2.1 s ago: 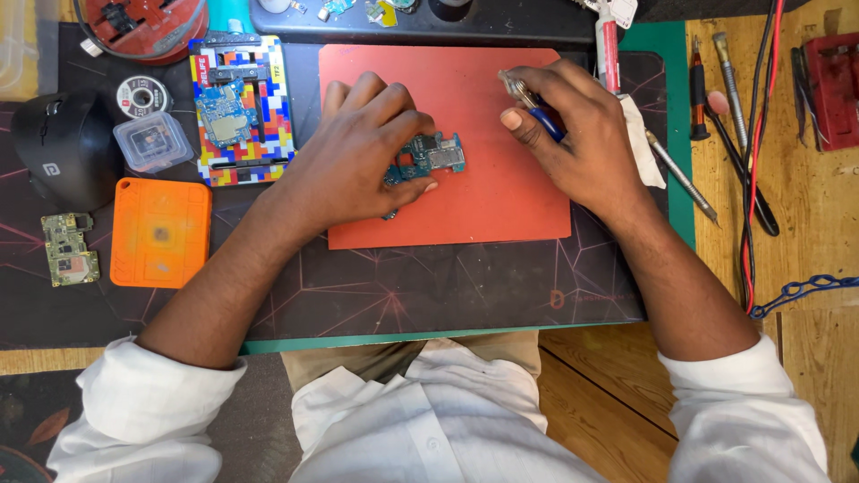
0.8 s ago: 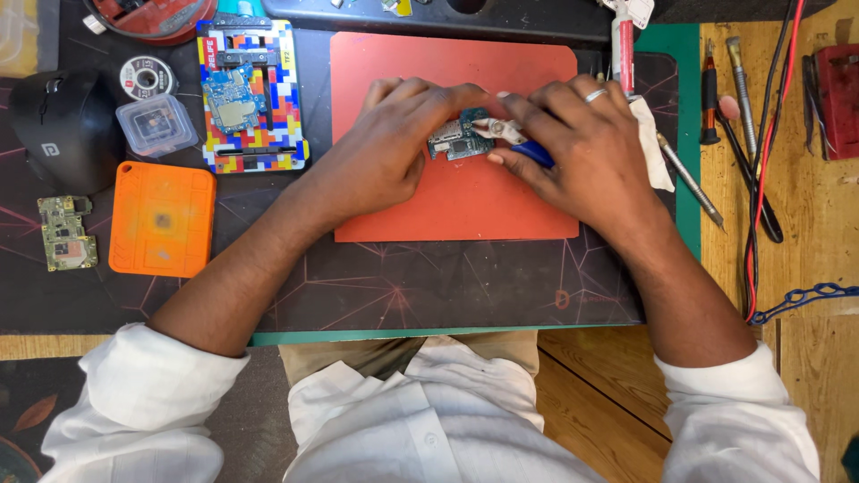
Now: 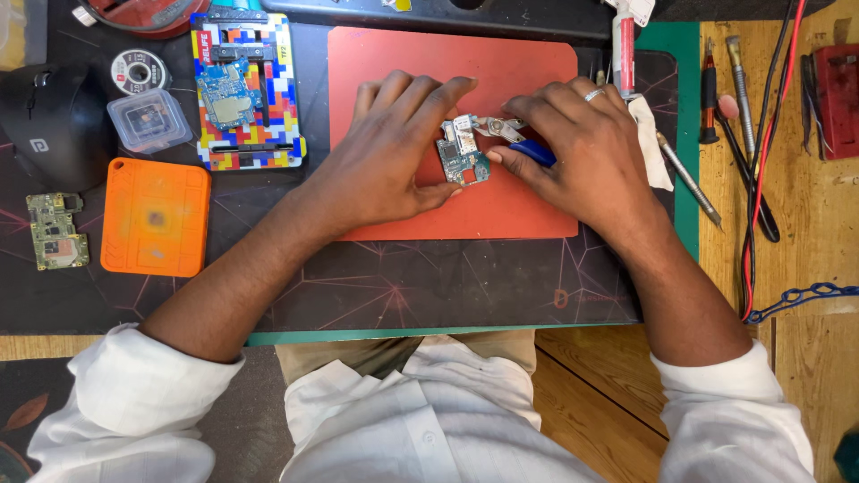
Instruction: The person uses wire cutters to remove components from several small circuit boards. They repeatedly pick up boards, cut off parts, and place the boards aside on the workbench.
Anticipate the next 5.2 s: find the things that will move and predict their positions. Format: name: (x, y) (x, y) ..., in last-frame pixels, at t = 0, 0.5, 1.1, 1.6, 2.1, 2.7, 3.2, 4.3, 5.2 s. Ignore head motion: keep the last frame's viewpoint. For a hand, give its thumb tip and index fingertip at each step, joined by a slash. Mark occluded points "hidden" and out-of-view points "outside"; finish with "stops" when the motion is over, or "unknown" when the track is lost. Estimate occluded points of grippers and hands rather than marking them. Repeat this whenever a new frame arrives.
blue-handled wire cutters: (519, 140) (519, 139) (508, 137) (508, 137) (502, 135) (495, 130) (492, 127) (538, 124) (505, 167)
blue circuit board with square cutout: (462, 150) (452, 133) (454, 140) (459, 134) (463, 130) (465, 135) (471, 145) (461, 116) (398, 83)
left hand: (455, 195)/(471, 77) (446, 133)/(446, 56) (455, 139)/(461, 108) (457, 138)/(459, 98) (458, 139)/(460, 100) (458, 129)/(456, 92) (459, 132)/(470, 95) (432, 137)/(458, 74) (466, 172)/(473, 153)
right hand: (490, 159)/(511, 110) (497, 152)/(523, 107) (495, 149)/(518, 104) (493, 149)/(517, 107) (493, 145)/(516, 110) (499, 139)/(517, 106) (501, 129)/(517, 102) (508, 136)/(529, 108) (473, 186)/(478, 153)

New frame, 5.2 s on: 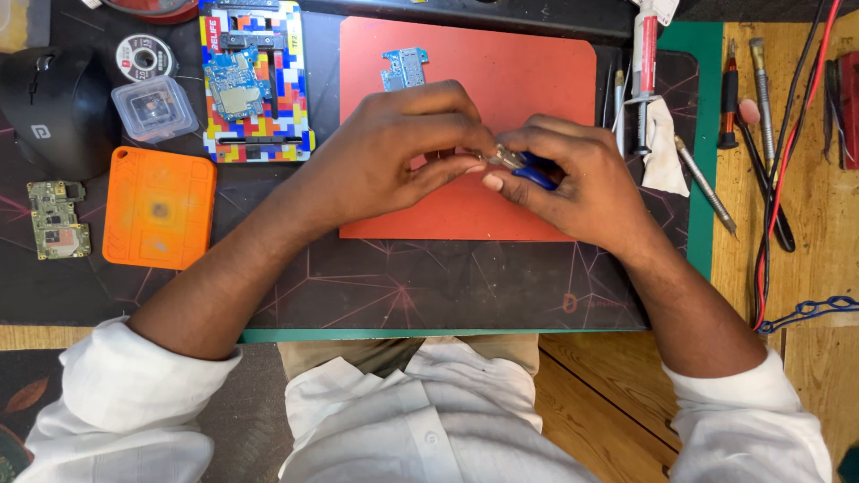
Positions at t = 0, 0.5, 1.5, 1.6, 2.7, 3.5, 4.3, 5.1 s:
blue-handled wire cutters: (523, 165) (536, 147) (546, 138) (557, 119) (576, 108) (538, 136) (525, 133) (513, 131)
blue circuit board with metal shields: (236, 85) (236, 85) (385, 116) (446, 151) (486, 131) (465, 132) (471, 126) (466, 124)
left hand: (484, 170)/(493, 151) (331, 179)/(348, 170) (386, 156)/(387, 76) (448, 189)/(462, 118) (450, 134)/(489, 92) (472, 134)/(446, 93) (482, 138)/(478, 102) (478, 131)/(469, 114)
right hand: (489, 183)/(496, 149) (507, 164)/(518, 120) (513, 153)/(526, 109) (526, 131)/(543, 91) (538, 116)/(561, 82) (517, 146)/(541, 109) stops

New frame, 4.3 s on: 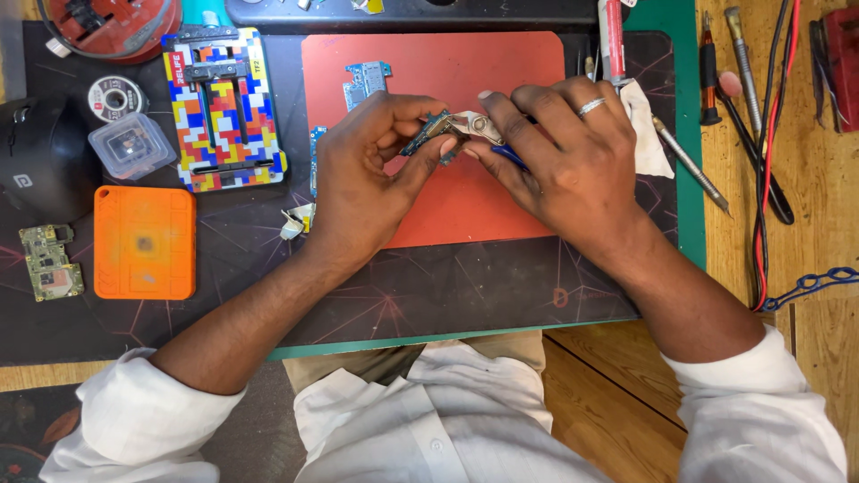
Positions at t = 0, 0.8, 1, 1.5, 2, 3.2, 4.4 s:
blue-handled wire cutters: (491, 136) (479, 134) (476, 132) (469, 124) (472, 126) (483, 130) (483, 118)
blue circuit board with metal shields: (432, 136) (426, 135) (425, 135) (446, 140) (451, 143) (458, 141) (465, 132)
left hand: (448, 144)/(440, 110) (444, 137)/(433, 122) (442, 137)/(429, 123) (446, 144)/(445, 98) (435, 135)/(442, 108) (448, 140)/(453, 108) (474, 156)/(465, 94)
right hand: (479, 150)/(497, 105) (482, 148)/(502, 106) (483, 143)/(502, 108) (505, 131)/(499, 95) (504, 118)/(497, 93) (509, 139)/(505, 108) (528, 126)/(517, 93)

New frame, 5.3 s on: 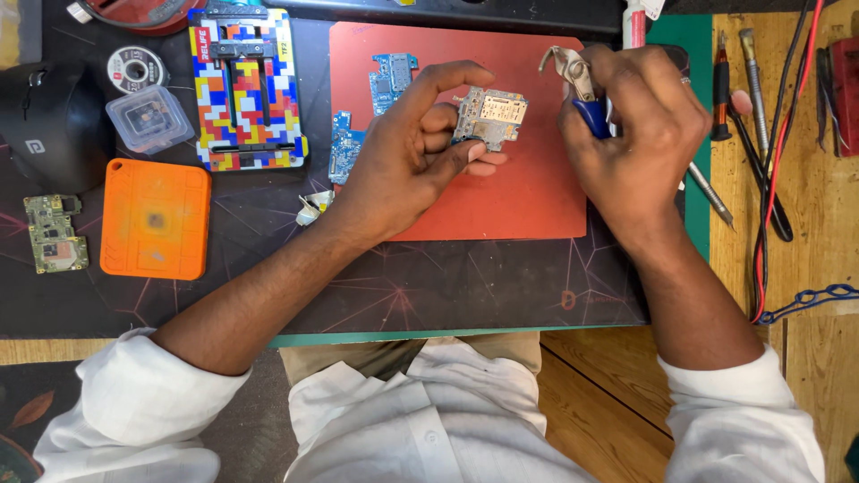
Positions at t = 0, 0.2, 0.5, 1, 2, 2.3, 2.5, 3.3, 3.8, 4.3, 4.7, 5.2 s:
blue-handled wire cutters: (585, 97) (582, 99) (573, 104) (554, 114) (517, 152) (524, 144) (524, 139) (527, 137) (534, 133) (544, 125) (527, 138) (517, 137)
blue circuit board with metal shields: (489, 117) (480, 110) (338, 44) (366, 69) (368, 78) (368, 78) (368, 78) (379, 88) (408, 68) (453, 113) (449, 115) (459, 117)
small bent metal shield piece: (548, 58) (550, 62) (536, 71) (516, 87) (407, 146) (356, 200) (322, 236) (322, 236) (322, 236) (322, 236) hidden hidden
left hand: (474, 146)/(483, 78) (463, 131)/(473, 65) (334, 32)/(318, 24) (326, 56)/(336, 25) (399, 154)/(409, 145) (347, 132)/(353, 119) (337, 82)/(325, 71) (381, 122)/(368, 25) (376, 48)/(386, 42) (440, 114)/(460, 82) (451, 118)/(456, 63) (459, 126)/(458, 84)
right hand: (587, 102)/(588, 67) (575, 99)/(581, 73) (565, 104)/(568, 81) (542, 117)/(549, 94) (511, 155)/(505, 116) (513, 149)/(512, 114) (511, 145)/(514, 114) (513, 144)/(516, 108) (520, 139)/(524, 106) (532, 126)/(533, 99) (517, 141)/(517, 106) (521, 147)/(514, 98)

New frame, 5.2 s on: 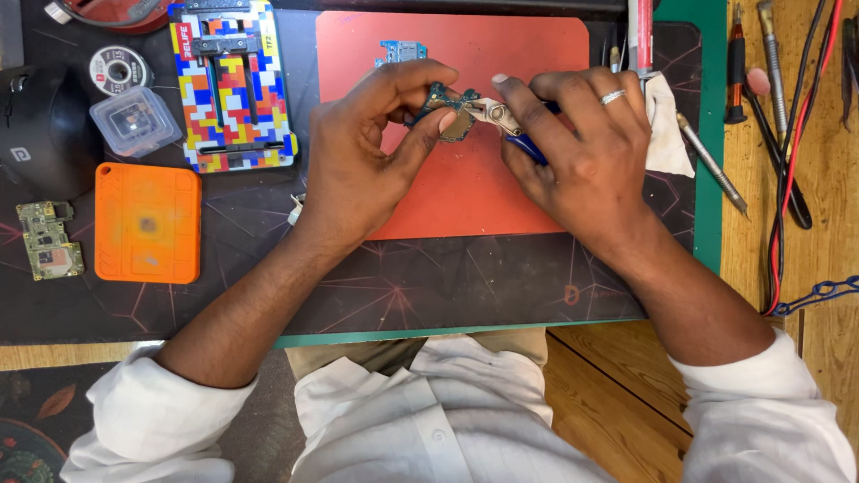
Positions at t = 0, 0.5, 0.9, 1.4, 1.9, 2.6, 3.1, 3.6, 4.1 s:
blue-handled wire cutters: (513, 129) (512, 121) (513, 132) (502, 132) (493, 128) (484, 122) (480, 113) (554, 114) (540, 128)
blue circuit board with metal shields: (450, 111) (451, 109) (441, 119) (438, 130) (437, 125) (438, 119) (457, 139) (441, 122) (451, 123)
left hand: (450, 120)/(447, 76) (435, 125)/(444, 60) (445, 129)/(445, 68) (447, 139)/(449, 66) (437, 129)/(461, 77) (437, 123)/(463, 63) (451, 123)/(453, 94) (442, 118)/(446, 78) (440, 124)/(443, 74)
right hand: (518, 139)/(509, 88) (523, 137)/(514, 88) (524, 147)/(510, 93) (515, 147)/(501, 93) (515, 142)/(509, 98) (519, 130)/(511, 93) (524, 119)/(509, 81) (569, 113)/(559, 68) (535, 126)/(532, 101)

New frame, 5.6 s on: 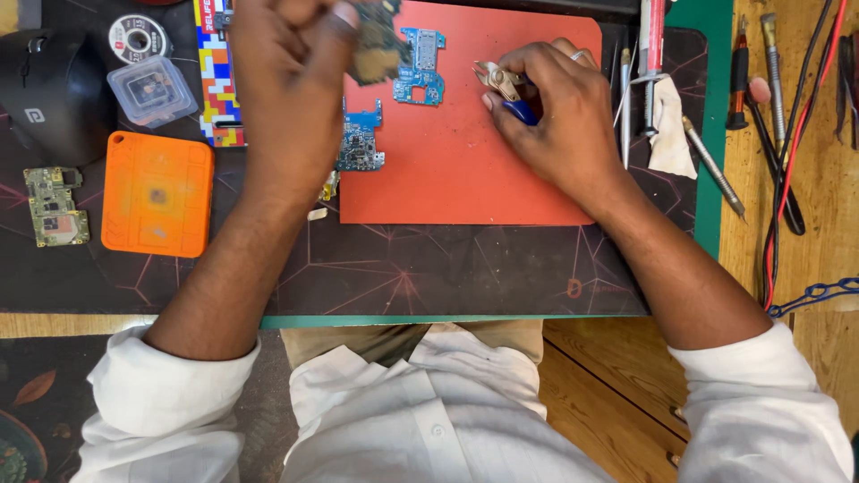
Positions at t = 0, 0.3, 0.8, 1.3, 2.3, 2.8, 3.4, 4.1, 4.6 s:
blue-handled wire cutters: (509, 93) (464, 141) (446, 136) (523, 105) (493, 111) (491, 107) (489, 103) (492, 98) (516, 101)
blue circuit board with metal shields: (376, 43) (327, 21) (372, 29) (436, 97) (441, 98) (439, 96) (442, 108) (440, 101) (432, 87)
left hand: (347, 13)/outside outside/(252, 36) (339, 10)/outside (420, 91)/(431, 41) (448, 114)/(469, 77) (448, 106)/(463, 77) (446, 121)/(464, 73) (450, 102)/(452, 68) (437, 105)/(451, 56)
right hand: (495, 100)/(508, 77) (453, 143)/(454, 115) (430, 142)/(428, 112) (490, 118)/(509, 64) (482, 126)/(509, 78) (519, 113)/(509, 70) (524, 102)/(511, 66) (525, 97)/(512, 60) (507, 109)/(516, 60)

